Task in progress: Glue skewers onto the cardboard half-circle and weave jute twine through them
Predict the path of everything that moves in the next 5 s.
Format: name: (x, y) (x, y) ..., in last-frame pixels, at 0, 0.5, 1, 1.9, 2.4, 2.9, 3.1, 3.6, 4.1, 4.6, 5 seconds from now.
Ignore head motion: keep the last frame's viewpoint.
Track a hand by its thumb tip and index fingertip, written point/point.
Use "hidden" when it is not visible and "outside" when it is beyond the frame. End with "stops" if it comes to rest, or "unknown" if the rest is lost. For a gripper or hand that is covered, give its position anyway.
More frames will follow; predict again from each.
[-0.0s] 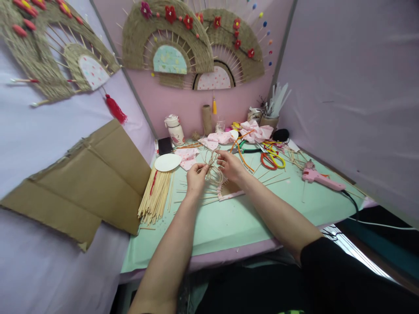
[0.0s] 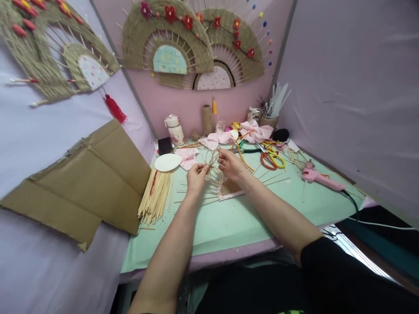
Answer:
red and yellow handled scissors: (269, 157) (269, 157) (269, 157) (269, 157) (269, 154) (278, 160) (260, 166) (229, 176) (232, 175) (244, 171) (244, 189)
left hand: (208, 166)/(208, 167) (205, 165)/(203, 168) (207, 166)/(204, 166) (210, 164)/(206, 162) (206, 162)/(204, 161) (204, 161)/(202, 159) (204, 162)/(202, 160) (210, 164)/(208, 162) (210, 167)/(209, 166) (203, 160)/(199, 160) (200, 161)/(197, 161)
right hand: (219, 151)/(219, 151) (218, 150)/(219, 152) (210, 165)/(208, 166) (209, 163)/(211, 162) (267, 159)/(270, 157) (268, 159)/(276, 161) (267, 167)/(255, 169) (235, 168)/(227, 184) (231, 166)/(228, 183) (256, 166)/(236, 182) (253, 186)/(242, 201)

